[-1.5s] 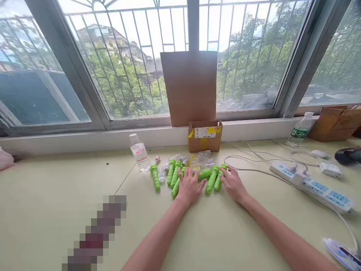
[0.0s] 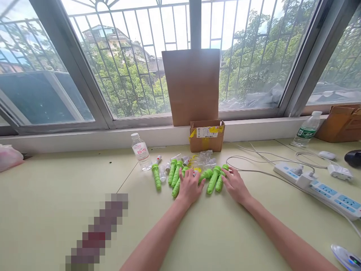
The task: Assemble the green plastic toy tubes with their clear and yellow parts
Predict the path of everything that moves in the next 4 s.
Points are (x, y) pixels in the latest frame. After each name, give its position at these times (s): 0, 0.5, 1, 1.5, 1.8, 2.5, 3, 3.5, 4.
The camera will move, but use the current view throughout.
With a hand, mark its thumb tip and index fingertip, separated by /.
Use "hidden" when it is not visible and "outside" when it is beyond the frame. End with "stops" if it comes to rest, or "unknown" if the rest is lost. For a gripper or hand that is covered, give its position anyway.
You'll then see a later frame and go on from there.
yellow plastic ring: (197, 171) (202, 171) (206, 173) (207, 176) (205, 179) (208, 182) (219, 177) (216, 175) (206, 180)
left hand: (203, 179)/(200, 176) (195, 180)/(204, 176) (201, 181)/(207, 175) (205, 183)/(208, 177) (201, 183)/(205, 178) (204, 182)/(204, 180) (206, 185)/(204, 184) (207, 185)/(206, 178) (205, 183)/(205, 185)
right hand: (224, 177)/(221, 170) (223, 177)/(221, 170) (223, 177)/(221, 170) (220, 181)/(216, 170) (220, 181)/(216, 171) (214, 186)/(212, 179) (219, 180)/(219, 181) (219, 180)/(217, 179) (218, 183)/(214, 176)

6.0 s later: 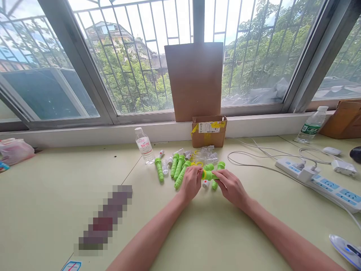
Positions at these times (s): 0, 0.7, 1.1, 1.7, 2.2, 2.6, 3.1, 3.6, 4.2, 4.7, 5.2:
green ribbed toy tube: (214, 176) (215, 175) (215, 175) (216, 175) (218, 180) (211, 194) (201, 191) (206, 180) (217, 197) (203, 182) (200, 180)
yellow plastic ring: (204, 175) (205, 172) (205, 170) (206, 170) (207, 169) (210, 169) (214, 174) (215, 174) (223, 172) (217, 174) (215, 178)
left hand: (201, 172)/(203, 172) (202, 173)/(206, 167) (201, 173)/(206, 168) (208, 176)/(205, 171) (208, 175)/(206, 168) (212, 175)/(210, 168) (215, 185)/(211, 171) (210, 182)/(210, 172) (220, 202)/(220, 199) (214, 190)/(206, 181) (208, 185)/(208, 177)
right hand: (217, 180)/(211, 173) (218, 180)/(213, 172) (218, 180)/(212, 172) (218, 179)/(213, 172) (216, 181)/(217, 166) (215, 181)/(212, 169) (215, 178)/(215, 179) (216, 180)/(215, 180) (220, 174)/(224, 180) (216, 177)/(215, 177) (216, 180)/(212, 181)

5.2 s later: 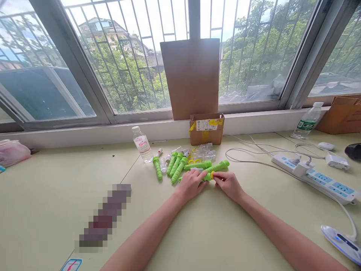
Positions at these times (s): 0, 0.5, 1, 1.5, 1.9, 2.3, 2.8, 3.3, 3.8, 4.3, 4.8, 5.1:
yellow plastic ring: (213, 175) (213, 176) (213, 176) (212, 179) (212, 178) (209, 177) (210, 178) (210, 177) (210, 179) (208, 180) stops
left hand: (206, 182)/(207, 174) (207, 181)/(207, 173) (207, 182)/(207, 174) (208, 184)/(207, 176) (207, 183)/(207, 176) (208, 183)/(208, 177) (208, 183)/(208, 175) (207, 182)/(208, 173) (207, 185)/(208, 175) (209, 184)/(204, 181) stops
right hand: (214, 177)/(210, 178) (214, 179)/(212, 180) (213, 180)/(211, 182) (213, 181)/(212, 181) (213, 179)/(209, 181) (213, 179)/(209, 178) (213, 179)/(209, 176) (213, 180)/(211, 176) (213, 182)/(209, 177) (211, 184)/(209, 179) stops

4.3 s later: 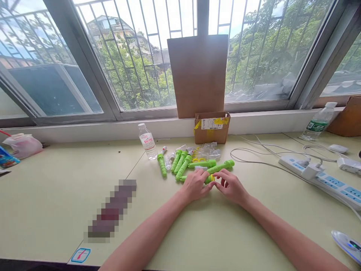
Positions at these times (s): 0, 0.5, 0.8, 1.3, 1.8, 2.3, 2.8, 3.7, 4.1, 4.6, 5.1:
left hand: (213, 183)/(208, 180) (212, 183)/(207, 181) (210, 182)/(207, 182) (211, 181)/(207, 181) (212, 181)/(208, 179) (209, 186)/(213, 175) (211, 182)/(215, 173) (210, 180)/(214, 172) (209, 180)/(214, 173) (205, 179)/(214, 175) (206, 178)/(213, 174)

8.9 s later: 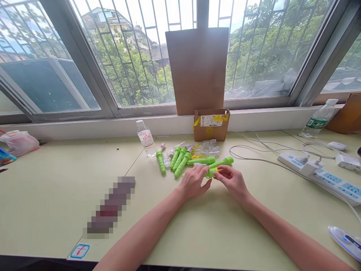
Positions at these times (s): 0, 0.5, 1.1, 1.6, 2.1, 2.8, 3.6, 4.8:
left hand: (211, 179)/(210, 169) (209, 178)/(209, 169) (208, 178)/(209, 170) (206, 178)/(211, 173) (210, 176)/(205, 168) (206, 175)/(203, 174) (204, 176)/(201, 175) (211, 178)/(204, 180)

